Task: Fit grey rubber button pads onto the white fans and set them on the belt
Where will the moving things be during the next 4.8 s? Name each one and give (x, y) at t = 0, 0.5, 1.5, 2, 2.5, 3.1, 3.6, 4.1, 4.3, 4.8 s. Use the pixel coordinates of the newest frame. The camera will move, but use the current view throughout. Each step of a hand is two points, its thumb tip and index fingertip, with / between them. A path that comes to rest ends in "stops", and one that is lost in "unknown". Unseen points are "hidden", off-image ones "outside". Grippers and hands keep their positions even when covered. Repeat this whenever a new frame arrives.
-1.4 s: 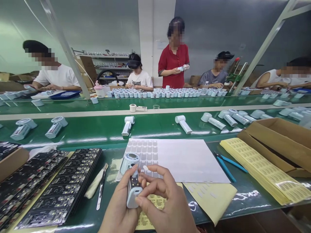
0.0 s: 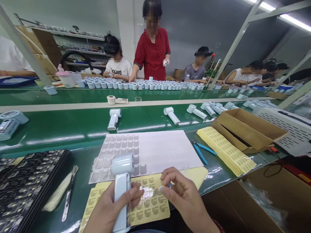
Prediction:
white handheld fan: (122, 189) (113, 181) (72, 117) (83, 121) stops
white handheld fan: (11, 125) (11, 125) (11, 125) (27, 108) (60, 169) (98, 191) (99, 191) (119, 191) stops
left hand: (140, 184)/(135, 181) (114, 169)/(117, 164) (71, 113)/(72, 115) (34, 115)/(36, 113) (71, 165)/(83, 157) (112, 168)/(110, 170) (113, 171)/(111, 173) (136, 189)/(130, 180) stops
right hand: (160, 187)/(162, 192) (119, 201)/(122, 203) unknown

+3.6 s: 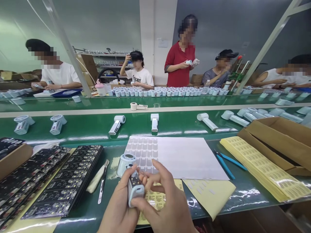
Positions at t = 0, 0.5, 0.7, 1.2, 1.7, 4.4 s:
white handheld fan: (133, 179) (144, 185) (144, 184) (144, 185) (145, 183) (115, 123)
white handheld fan: (57, 124) (57, 124) (57, 124) (57, 124) (57, 124) (122, 166)
left hand: (137, 168)/(137, 169) (157, 188)/(151, 179) (157, 187)/(150, 179) (157, 186)/(150, 179) (153, 177)/(149, 173) (124, 171)/(124, 164)
right hand: (137, 200)/(150, 160) (184, 188)/(185, 194) (183, 193)/(181, 198) (182, 193)/(180, 197) (170, 195)/(173, 201) (149, 155)/(151, 141)

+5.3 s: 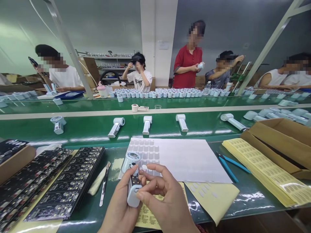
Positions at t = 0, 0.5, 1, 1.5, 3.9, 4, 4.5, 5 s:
white handheld fan: (133, 179) (142, 182) (148, 189) (148, 183) (109, 126) stops
white handheld fan: (58, 124) (58, 124) (58, 124) (58, 124) hidden hidden (130, 181) (127, 183)
grey button pad: hidden hidden hidden hidden (157, 156) (154, 172) (132, 199) (132, 199)
left hand: (139, 168)/(138, 171) (147, 175)/(148, 173) (159, 190)/(151, 181) (151, 176)/(151, 172) unknown
right hand: (139, 198)/(144, 169) (159, 185)/(166, 158) (187, 207)/(184, 211) (163, 204)/(168, 209) (158, 150)/(162, 137) (156, 165)/(160, 148) (136, 200)/(143, 175) (135, 204)/(141, 174)

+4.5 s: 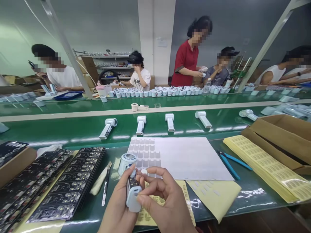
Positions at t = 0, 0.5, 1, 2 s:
white handheld fan: (132, 182) (129, 184) (146, 186) (140, 178)
left hand: (137, 168)/(136, 171) (134, 169)/(134, 172) (155, 186)/(150, 179) (137, 170)/(140, 165)
right hand: (139, 200)/(145, 174) (137, 204)/(142, 174) (182, 189)/(183, 193) (145, 198)/(146, 200)

